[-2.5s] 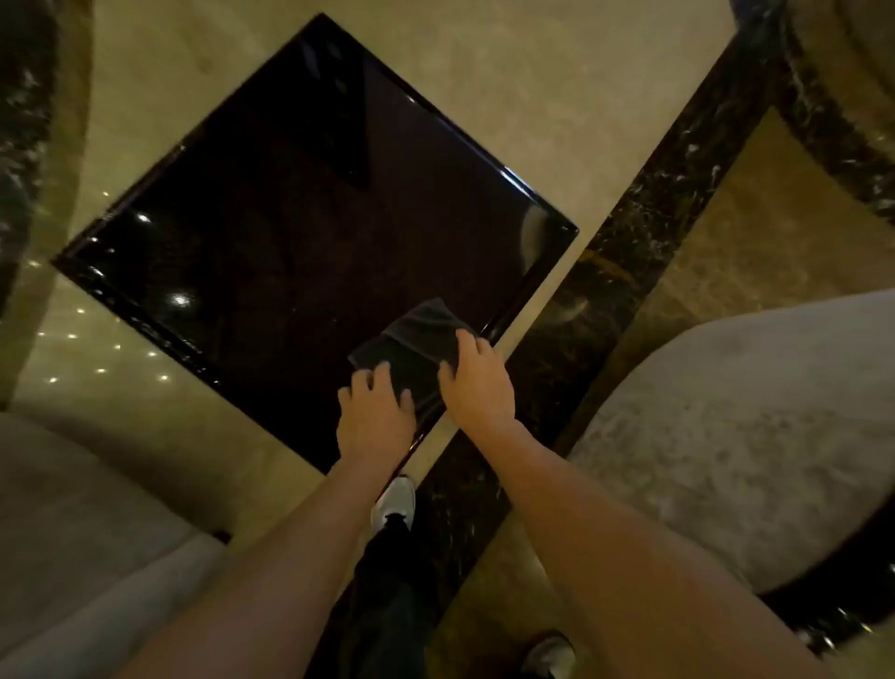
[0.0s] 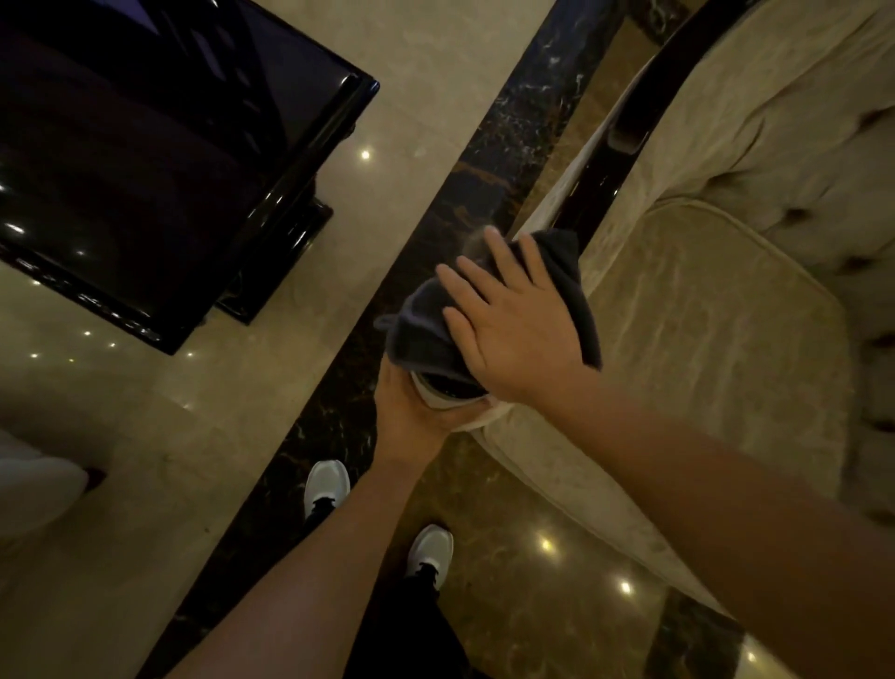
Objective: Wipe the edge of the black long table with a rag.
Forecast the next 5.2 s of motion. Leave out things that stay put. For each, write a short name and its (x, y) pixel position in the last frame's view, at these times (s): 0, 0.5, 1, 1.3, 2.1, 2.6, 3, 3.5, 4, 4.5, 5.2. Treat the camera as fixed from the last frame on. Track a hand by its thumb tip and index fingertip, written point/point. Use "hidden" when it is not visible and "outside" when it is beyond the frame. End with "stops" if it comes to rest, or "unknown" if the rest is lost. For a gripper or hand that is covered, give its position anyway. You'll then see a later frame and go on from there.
dark gray rag: (482, 311) (473, 322) (532, 284) (569, 199) outside outside outside outside outside outside outside
left hand: (478, 413)/(429, 352) (486, 395)/(416, 335) (528, 345)/(461, 277) (530, 335)/(469, 279) (732, 28)/(688, 12) outside outside outside outside outside outside
right hand: (451, 302)/(452, 261) (444, 307)/(452, 297) (496, 314)/(498, 295) (567, 188)/(560, 185) outside outside outside outside outside outside outside

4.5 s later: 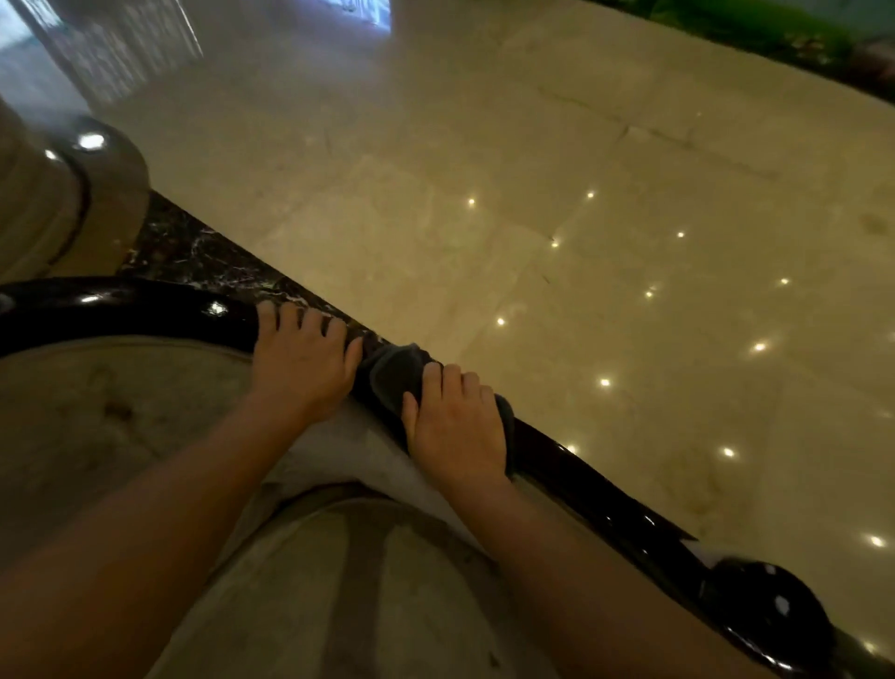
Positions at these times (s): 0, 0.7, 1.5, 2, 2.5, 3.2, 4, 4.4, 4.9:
dark gray rag: (427, 399) (612, 516) (741, 613) (775, 586) (765, 576) (798, 619) (767, 582) (794, 628) (708, 633)
left hand: (352, 342)/(324, 336) (559, 398)/(508, 415) (654, 469)/(599, 486) (666, 459)/(607, 487) (658, 460)/(602, 483) (668, 470)/(603, 473) (656, 463)/(595, 470) (653, 464)/(594, 469) (651, 471)/(584, 478)
right hand: (410, 393)/(433, 375) (577, 555)/(614, 487) (653, 586)/(675, 526) (701, 634)/(734, 567) (769, 543)/(787, 517) (735, 618)/(767, 568) (723, 573)/(706, 551) (792, 614)/(832, 627) (744, 615)/(720, 610)

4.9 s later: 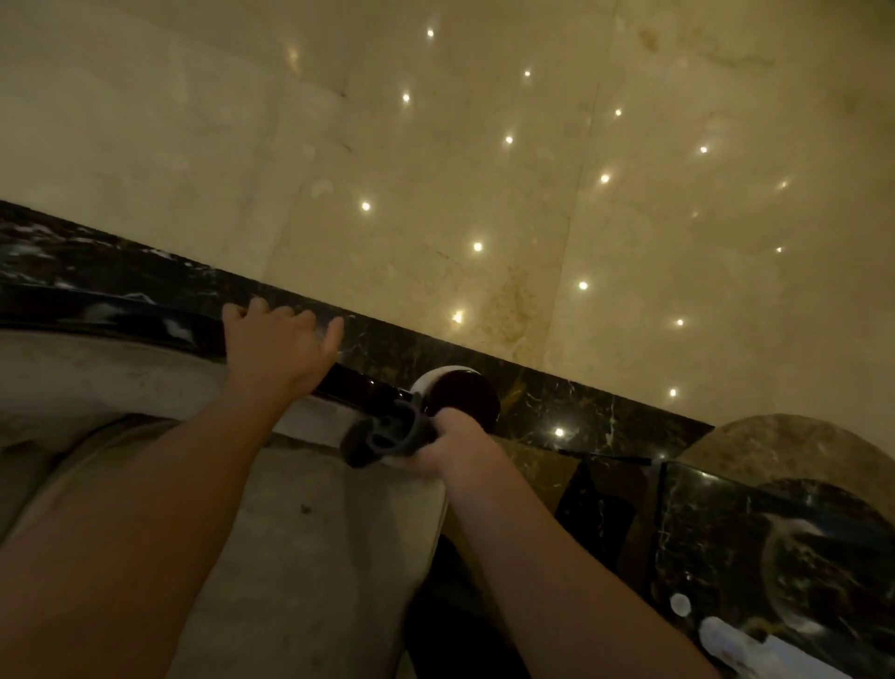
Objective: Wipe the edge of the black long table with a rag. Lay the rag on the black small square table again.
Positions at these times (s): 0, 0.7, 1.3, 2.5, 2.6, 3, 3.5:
dark gray rag: (389, 434) outside hidden hidden hidden hidden outside
left hand: (338, 323)/(299, 346) outside unknown
right hand: (412, 413)/(404, 414) outside unknown

